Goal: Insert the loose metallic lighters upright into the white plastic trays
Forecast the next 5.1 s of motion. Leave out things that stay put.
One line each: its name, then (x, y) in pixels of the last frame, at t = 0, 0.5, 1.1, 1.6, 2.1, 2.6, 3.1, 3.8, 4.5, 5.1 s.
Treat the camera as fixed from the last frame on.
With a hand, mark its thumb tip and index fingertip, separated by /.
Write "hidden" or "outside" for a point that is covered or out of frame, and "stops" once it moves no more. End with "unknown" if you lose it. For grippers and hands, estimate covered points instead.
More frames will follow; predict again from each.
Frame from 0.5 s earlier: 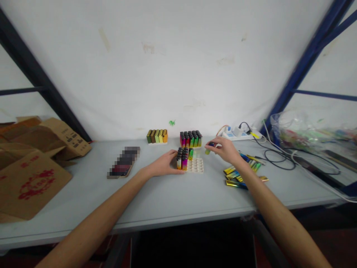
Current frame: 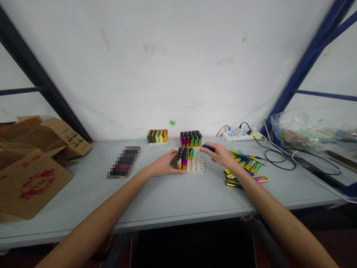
blue and gold metallic lighter: (208, 149) (207, 146) (208, 150) (200, 156) (194, 156) stops
blue and gold metallic lighter: hidden hidden hidden hidden hidden hidden hidden hidden (222, 140) (208, 148)
blue and gold metallic lighter: hidden hidden hidden hidden hidden hidden hidden (228, 168) (214, 166) (214, 166)
bunch of colourful metallic lighters: (245, 167) (245, 167) (245, 167) (245, 167) (245, 167) (245, 167) (245, 167) (233, 161) stops
right hand: (200, 148)/(203, 154) (202, 145)/(203, 153) (204, 150)/(208, 156) (197, 149)/(201, 155) (193, 154)/(198, 159) (191, 157)/(195, 159) (202, 158)/(204, 156) (232, 173)/(227, 156) (222, 143)/(217, 140) (207, 138)/(205, 145)

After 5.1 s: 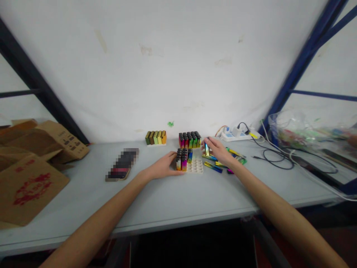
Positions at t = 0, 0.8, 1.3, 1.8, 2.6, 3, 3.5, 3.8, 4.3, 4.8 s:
blue and gold metallic lighter: (206, 149) (204, 151) (198, 155) (191, 159) stops
blue and gold metallic lighter: (210, 157) hidden hidden hidden (211, 153) (209, 153) (210, 145) (208, 147) (202, 151) (200, 155)
right hand: (205, 139)/(204, 146) (202, 146)/(204, 155) (195, 148)/(197, 150) (190, 158)/(195, 160) (207, 155)/(209, 153) (206, 155)/(206, 156) (205, 144)/(205, 142) (202, 146)/(207, 153) (198, 147)/(201, 156) (197, 149)/(203, 160)

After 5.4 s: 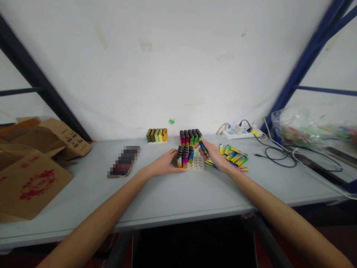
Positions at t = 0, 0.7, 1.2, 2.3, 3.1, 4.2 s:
blue and gold metallic lighter: (204, 148) (192, 158) (191, 160) (191, 160) (191, 160) hidden
silver and gold metallic lighter: hidden hidden hidden (207, 149) (208, 146) (192, 162)
right hand: (202, 139)/(196, 149) (191, 156)/(196, 159) (190, 156)/(198, 160) (202, 142)/(207, 150) (202, 143)/(210, 153) (191, 160)/(195, 159)

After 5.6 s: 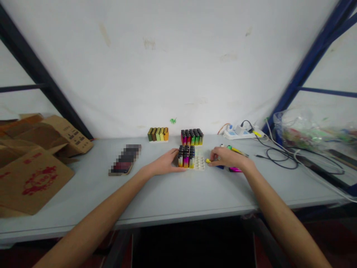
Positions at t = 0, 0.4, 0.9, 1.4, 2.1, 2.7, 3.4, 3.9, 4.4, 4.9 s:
blue and gold metallic lighter: (215, 163) (212, 146) (208, 145) (211, 145) (206, 146) (200, 151) (195, 151) stops
silver and gold metallic lighter: hidden hidden hidden hidden hidden hidden hidden (217, 143) (205, 142) (206, 148)
right hand: (210, 165)/(213, 162) (206, 146)/(206, 145) (204, 142)/(205, 147) (203, 140)/(211, 152) (201, 144)/(203, 149) (197, 153)/(199, 155) (213, 147)/(214, 146) (217, 144)/(214, 140) (202, 140)/(201, 144) (200, 145)/(207, 153)

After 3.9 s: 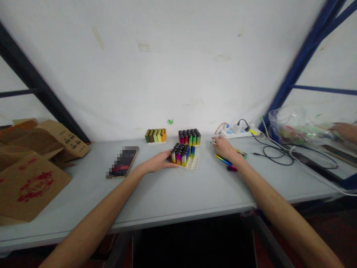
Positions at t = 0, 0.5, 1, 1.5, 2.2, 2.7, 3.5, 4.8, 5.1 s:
silver and gold metallic lighter: (214, 142) (202, 142) (203, 148) (199, 153) (193, 155) (193, 155) (192, 155) (192, 155) hidden
green and gold metallic lighter: hidden (226, 149) (226, 149) (226, 149) (226, 149) (226, 149) (212, 143) (200, 154) (194, 156)
right hand: (214, 144)/(212, 140) (199, 140)/(198, 144) (197, 145)/(204, 153) (195, 144)/(199, 150) (192, 152)/(197, 156) (191, 153)/(199, 158) (209, 144)/(209, 145) (195, 147)/(201, 153) (191, 152)/(201, 158)

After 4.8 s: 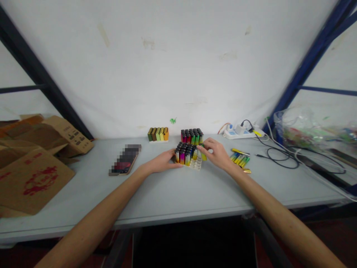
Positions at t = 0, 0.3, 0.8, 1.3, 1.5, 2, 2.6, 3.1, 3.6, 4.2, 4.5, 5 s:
green and gold metallic lighter: (204, 153) (197, 156) (196, 154) (195, 156) (195, 156) (195, 156) (195, 156) (195, 156) (195, 156) (195, 156) (195, 156) hidden
silver and gold metallic lighter: (241, 152) (241, 152) (241, 152) (236, 149) (235, 148) (213, 139) (200, 145) (209, 145) (208, 144) (207, 144) (204, 152) (195, 157)
right hand: (198, 146)/(204, 153) (194, 152)/(203, 158) (192, 158)/(201, 162) (233, 149)/(235, 145) (233, 150)/(235, 151) (209, 140)/(209, 138) (200, 144)/(195, 145) (205, 140)/(209, 147) (203, 141)/(210, 152) (201, 143)/(205, 149) (200, 145)/(204, 151) (194, 153)/(201, 156)

